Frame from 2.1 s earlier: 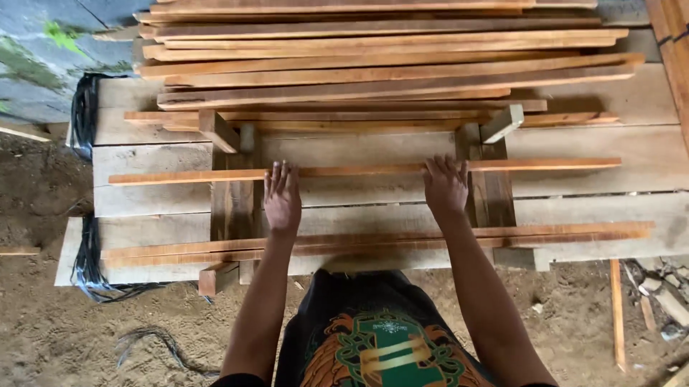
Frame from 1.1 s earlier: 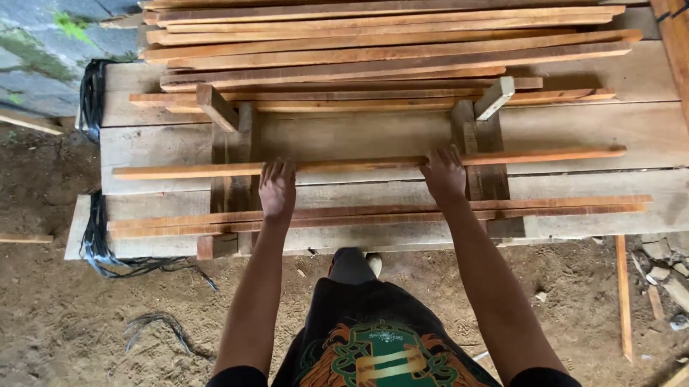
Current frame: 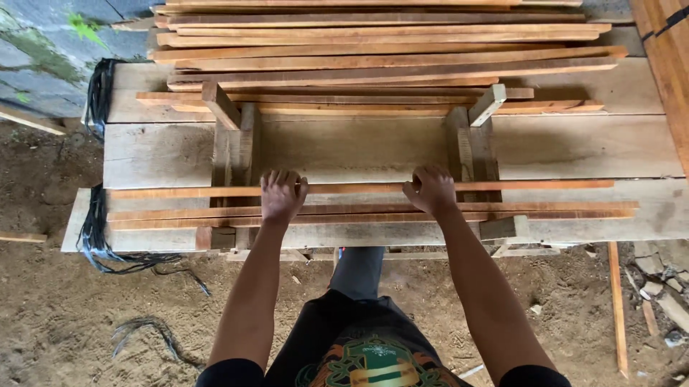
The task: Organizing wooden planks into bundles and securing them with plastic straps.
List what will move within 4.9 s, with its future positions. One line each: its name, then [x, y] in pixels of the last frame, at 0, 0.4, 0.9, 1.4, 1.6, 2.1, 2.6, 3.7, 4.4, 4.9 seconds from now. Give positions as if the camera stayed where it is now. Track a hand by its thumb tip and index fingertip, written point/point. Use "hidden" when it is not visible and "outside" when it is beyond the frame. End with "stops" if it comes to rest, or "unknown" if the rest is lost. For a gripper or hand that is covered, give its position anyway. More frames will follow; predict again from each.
orange-brown wooden plank: [361, 188] [360, 187] [361, 202] [362, 198] [365, 205] stops
long tan wooden plank: [396, 59] [396, 59] [396, 59] [396, 59] [396, 59] [396, 59] [402, 70] [388, 70] [392, 139] [395, 142]
left hand: [303, 179]/[297, 181] [304, 176]/[298, 188] [300, 194]/[294, 199] [298, 184]/[291, 191] [301, 168]/[290, 185] [310, 95]/[303, 95] [321, 84]/[311, 61] [290, 90]/[274, 72] [298, 146]/[292, 126] [301, 147]/[293, 130]
right hand: [408, 183]/[417, 182] [406, 178]/[418, 182] [412, 195]/[419, 196] [424, 178]/[430, 190] [426, 168]/[431, 182] [414, 93]/[419, 88] [429, 79]/[437, 61] [439, 73]/[464, 53] [411, 146]/[426, 131] [418, 146]/[426, 131]

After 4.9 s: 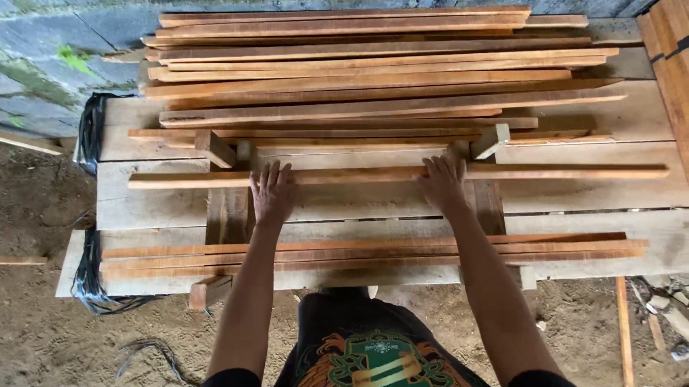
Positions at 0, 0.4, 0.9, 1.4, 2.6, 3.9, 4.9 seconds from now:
long tan wooden plank: [393, 174] [393, 177] [396, 189] [393, 202] [389, 225] [391, 236] [391, 236]
left hand: [298, 181]/[290, 164] [296, 184]/[291, 171] [292, 191]/[287, 187] [292, 210]/[290, 205] [300, 213]/[288, 217] [299, 190]/[296, 189] [312, 85]/[298, 68]
right hand: [417, 177]/[425, 161] [420, 182]/[424, 167] [429, 189]/[434, 178] [428, 200]/[433, 185] [414, 213]/[431, 215] [418, 179]/[425, 184] [421, 71]/[428, 60]

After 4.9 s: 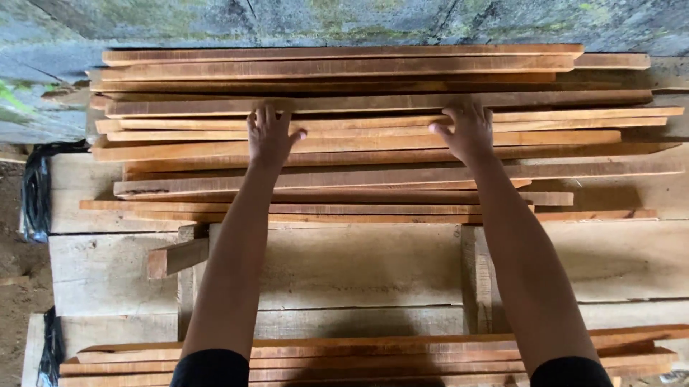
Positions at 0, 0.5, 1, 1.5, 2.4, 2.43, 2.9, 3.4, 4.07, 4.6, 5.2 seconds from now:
thin pale wooden plank: [396, 120] [413, 136] [384, 202] [375, 252] [382, 257] [381, 257] [381, 271] [375, 286] [385, 298] [381, 310] [377, 328]
left hand: [304, 134]/[288, 115] [287, 133]/[270, 126] [270, 215]/[227, 199] [281, 261]/[256, 246] [280, 256]/[282, 237] [280, 256]/[281, 237] [282, 269]/[277, 255] [278, 293]/[271, 274] [286, 284]/[274, 279] [282, 288]/[280, 294] [272, 293]/[275, 303]
right hand: [434, 126]/[444, 112] [443, 133]/[457, 122] [435, 202]/[468, 177] [412, 257]/[426, 242] [419, 258]/[420, 235] [420, 258]/[420, 235] [418, 268]/[419, 254] [421, 272]/[427, 263] [416, 287]/[424, 280] [418, 282]/[425, 288] [430, 284]/[436, 298]

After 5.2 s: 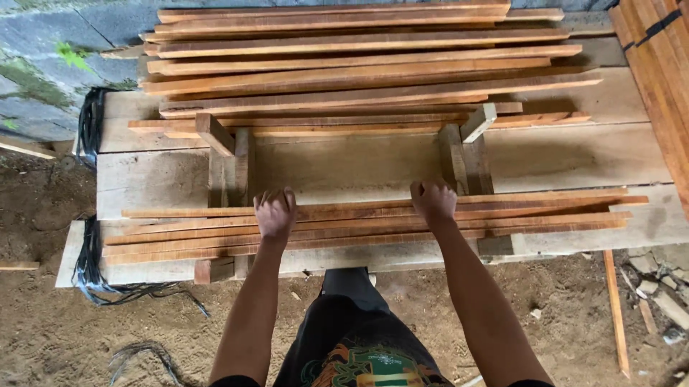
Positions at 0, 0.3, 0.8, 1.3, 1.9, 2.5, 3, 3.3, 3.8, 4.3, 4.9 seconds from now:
light orange wooden plank: [371, 59] [371, 59] [371, 59] [380, 72] [375, 60] [372, 135] [373, 152] [374, 149] [375, 161] [380, 170] [379, 183]
left hand: [287, 186]/[289, 200] [286, 184]/[282, 199] [293, 115]/[288, 113] [304, 89]/[300, 76] [303, 71]/[282, 59] [282, 154]/[259, 146] [299, 163]/[281, 148] [285, 153]/[283, 148] [289, 169]/[280, 156] [290, 185]/[283, 171] [297, 188]/[281, 185]
right hand: [416, 183]/[423, 195] [416, 175]/[426, 185] [427, 108]/[429, 106] [421, 78]/[424, 67] [426, 66]/[438, 54] [414, 143]/[433, 123] [403, 160]/[412, 147] [407, 144]/[413, 142] [414, 165]/[420, 148] [421, 172]/[425, 162] [416, 185]/[429, 176]

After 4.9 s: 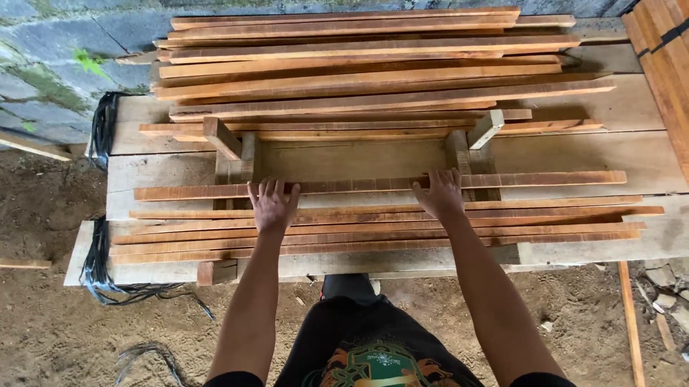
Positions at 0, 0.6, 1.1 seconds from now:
light orange wooden plank: [379, 184] [379, 199] [379, 198]
right hand: [417, 187]/[430, 178] [421, 184]/[427, 189] [408, 198]/[426, 192]

